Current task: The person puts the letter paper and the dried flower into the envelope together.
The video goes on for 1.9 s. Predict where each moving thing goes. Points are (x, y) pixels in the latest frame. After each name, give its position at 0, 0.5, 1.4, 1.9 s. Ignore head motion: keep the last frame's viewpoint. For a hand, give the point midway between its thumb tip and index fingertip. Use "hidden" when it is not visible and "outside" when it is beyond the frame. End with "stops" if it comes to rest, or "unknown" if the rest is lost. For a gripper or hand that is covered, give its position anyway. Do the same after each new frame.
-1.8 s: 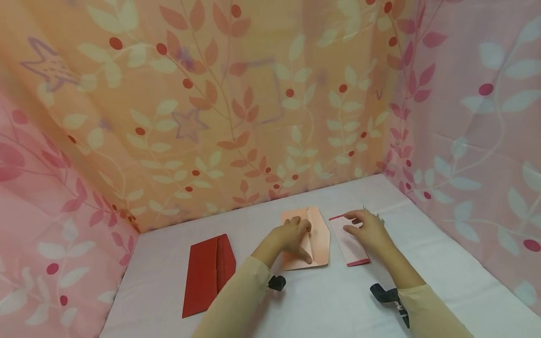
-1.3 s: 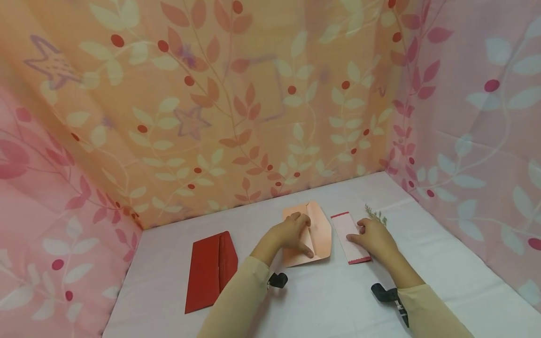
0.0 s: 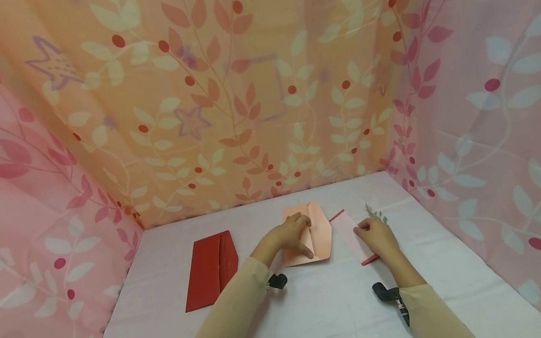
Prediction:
white letter paper with red edges: (354, 237) (357, 230) (341, 228) (331, 223)
right hand: (358, 230) (361, 221) (347, 221) (337, 219)

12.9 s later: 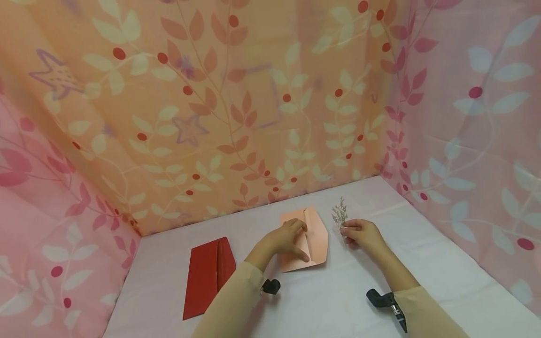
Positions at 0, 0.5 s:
dried flower sprig: (341, 219) (324, 220)
right hand: (342, 228) (325, 229)

